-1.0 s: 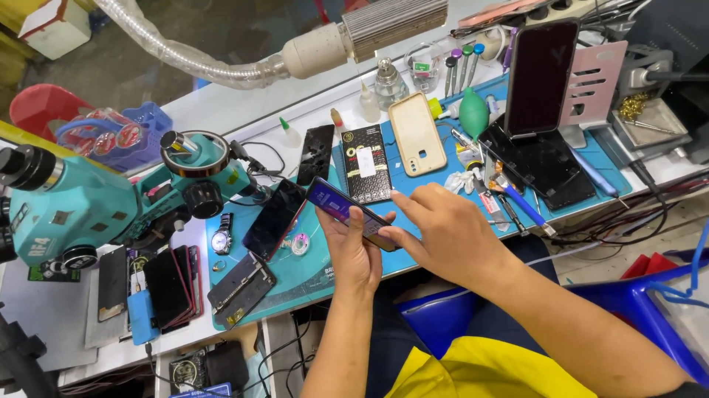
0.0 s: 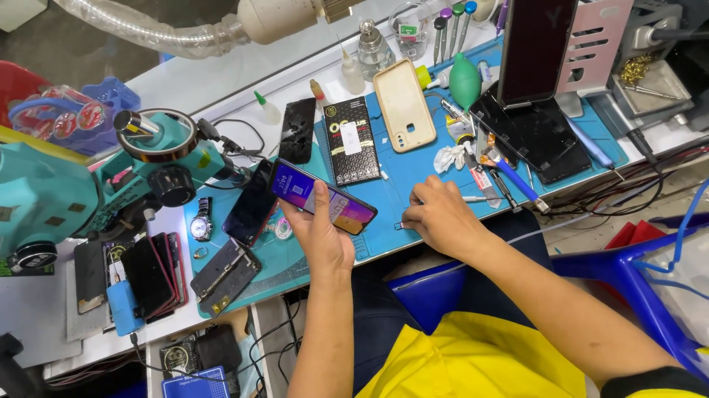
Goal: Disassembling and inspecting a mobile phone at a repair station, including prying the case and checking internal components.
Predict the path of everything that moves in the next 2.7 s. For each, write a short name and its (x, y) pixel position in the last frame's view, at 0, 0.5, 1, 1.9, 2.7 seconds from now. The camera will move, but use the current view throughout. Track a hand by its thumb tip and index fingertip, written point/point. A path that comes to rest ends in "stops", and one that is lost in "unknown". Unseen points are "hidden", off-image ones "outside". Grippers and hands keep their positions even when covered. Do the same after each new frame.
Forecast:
smartphone with lit purple screen: (322, 197) (327, 198) (333, 196) (334, 200) (394, 218)
small SIM card tray: (402, 226) (392, 202) (387, 210) (380, 197) hidden
left hand: (323, 184)/(281, 178) (332, 185)/(286, 173) (349, 188)/(291, 171) (339, 182)/(289, 183) (400, 214)/(366, 167)
right hand: (407, 222)/(411, 224) (399, 199)/(397, 203) (393, 202)/(391, 208) (386, 197)/(383, 199) (397, 181)/(402, 135)

